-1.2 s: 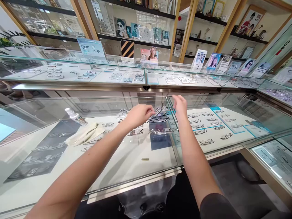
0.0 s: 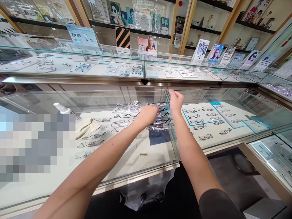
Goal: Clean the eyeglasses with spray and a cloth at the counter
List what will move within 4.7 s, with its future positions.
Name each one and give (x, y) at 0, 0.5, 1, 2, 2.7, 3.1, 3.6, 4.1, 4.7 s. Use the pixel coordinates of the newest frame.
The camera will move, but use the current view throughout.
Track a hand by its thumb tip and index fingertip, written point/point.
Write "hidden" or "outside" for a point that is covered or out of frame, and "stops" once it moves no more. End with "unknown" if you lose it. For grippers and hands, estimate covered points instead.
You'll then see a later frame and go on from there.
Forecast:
black round-framed eyeglasses with tag: (162, 109) (163, 106) (127, 107) (127, 110) (127, 109) (130, 109) (126, 110) (129, 111) (106, 102)
left hand: (157, 113)/(156, 115) (160, 107)/(160, 109) (126, 107)/(127, 108) (126, 114)/(126, 114) (124, 111)/(125, 112) (127, 113)/(127, 114) (126, 112)/(127, 114) (129, 116)/(130, 115) (107, 103)/(109, 105)
right hand: (169, 88)/(175, 99) (175, 85)/(178, 99) (149, 94)/(160, 108) (124, 117)/(133, 117) (139, 108)/(141, 109) (151, 99)/(150, 97) (143, 105)/(143, 94) (134, 113)/(129, 109) (138, 109)/(136, 107)

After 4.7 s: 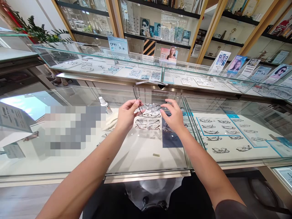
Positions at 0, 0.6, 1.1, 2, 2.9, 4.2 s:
black round-framed eyeglasses with tag: (139, 100) (142, 102) (153, 109) (172, 102) (158, 111) (166, 105)
small white spray bottle: (105, 105) (105, 105) (105, 105) (106, 107) (137, 110) (145, 116)
left hand: (141, 101)/(139, 103) (144, 103)/(143, 104) (154, 113)/(148, 111) (112, 106)/(106, 103) (137, 99)/(143, 112) (150, 110)/(147, 120)
right hand: (162, 110)/(160, 108) (158, 112)/(159, 109) (150, 118)/(149, 113) (170, 105)/(168, 106) (156, 114)/(155, 117) (166, 107)/(164, 110)

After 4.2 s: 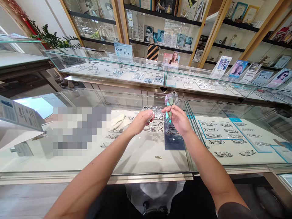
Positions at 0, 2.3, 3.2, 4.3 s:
black round-framed eyeglasses with tag: (170, 108) (173, 106) (174, 105) (177, 103)
small white spray bottle: (150, 117) (109, 105) stops
cream cleaning cloth: (120, 123) hidden (158, 126) (159, 128)
right hand: (170, 109)/(168, 112) (173, 107)/(171, 110) (174, 106)/(172, 108) (177, 105)/(175, 108)

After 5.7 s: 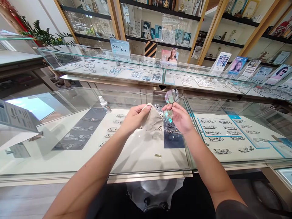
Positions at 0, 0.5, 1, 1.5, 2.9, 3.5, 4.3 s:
black round-framed eyeglasses with tag: (171, 106) (162, 111) (162, 111) (162, 111) (158, 115) (156, 115) (157, 118)
cream cleaning cloth: (152, 119) (151, 119) (151, 119) (148, 116) (153, 116) (156, 110) (157, 114)
left hand: (152, 106)/(152, 114) (158, 113)/(158, 117) (158, 112)/(156, 118) (149, 103)/(146, 107) (156, 109)/(153, 107) (157, 110)/(156, 110) (153, 108)/(154, 115)
right hand: (172, 108)/(169, 111) (164, 113)/(162, 117) (164, 113)/(163, 117) (164, 113)/(164, 118) (157, 118)/(157, 123) (157, 118)/(157, 123) (157, 120)/(157, 123)

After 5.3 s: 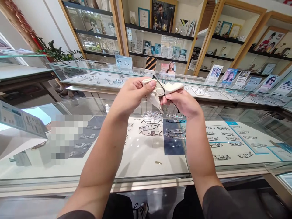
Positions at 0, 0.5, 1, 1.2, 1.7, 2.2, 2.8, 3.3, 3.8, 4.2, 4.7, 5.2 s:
black round-framed eyeglasses with tag: (165, 96) (164, 94) (162, 93) (163, 93) (163, 89) (175, 79) (168, 80) (166, 81) (171, 79) (171, 79) (166, 80) (169, 80)
cream cleaning cloth: (160, 92) (159, 90) (158, 90) (159, 90) (157, 85) (159, 96) (162, 98) (159, 100) (165, 97) (166, 95) (161, 98) (163, 98)
left hand: (162, 85)/(157, 88) (166, 92)/(160, 90) (157, 83)/(156, 87) (162, 88)/(158, 88) (149, 72)/(154, 81) (161, 87)/(164, 91) (166, 84)/(167, 95) (168, 87)/(166, 89) (173, 97)/(172, 86) (174, 97)/(172, 90) (166, 85)/(165, 88) (169, 93)/(171, 92)
right hand: (165, 96)/(164, 102) (163, 96)/(163, 101) (162, 93)/(161, 100) (162, 95)/(161, 101) (163, 90)/(161, 95) (179, 78)/(175, 84) (170, 81)/(166, 86) (166, 82)/(161, 86) (173, 79)/(169, 84) (174, 78)/(169, 82) (165, 82)/(160, 86) (171, 79)/(168, 85)

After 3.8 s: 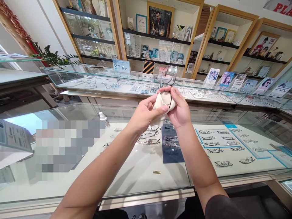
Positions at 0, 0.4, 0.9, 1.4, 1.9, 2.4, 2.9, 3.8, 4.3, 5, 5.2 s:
black round-framed eyeglasses with tag: (168, 88) (167, 88) (162, 89) (165, 89) (165, 89) (162, 90) (168, 89) (168, 89) (167, 89) (171, 89) (175, 86)
cream cleaning cloth: (162, 106) (163, 105) (157, 108) (159, 109) (160, 107) (156, 108) (161, 108) (159, 107) (161, 107) (159, 107) (157, 105)
left hand: (170, 108)/(169, 95) (171, 107)/(169, 99) (162, 95)/(161, 97) (165, 104)/(168, 101) (170, 108)/(168, 97) (159, 94)/(161, 100) (169, 109)/(168, 101) (161, 98)/(167, 97) (170, 106)/(168, 100) (167, 101)/(163, 102) (165, 99)/(160, 102)
right hand: (170, 88)/(165, 92) (171, 87)/(166, 91) (161, 92)/(156, 96) (168, 88)/(164, 93) (167, 89)/(165, 92) (161, 92)/(162, 96) (168, 88)/(168, 92) (168, 88)/(167, 91) (168, 87)/(169, 92) (171, 88)/(171, 91) (175, 87)/(175, 88)

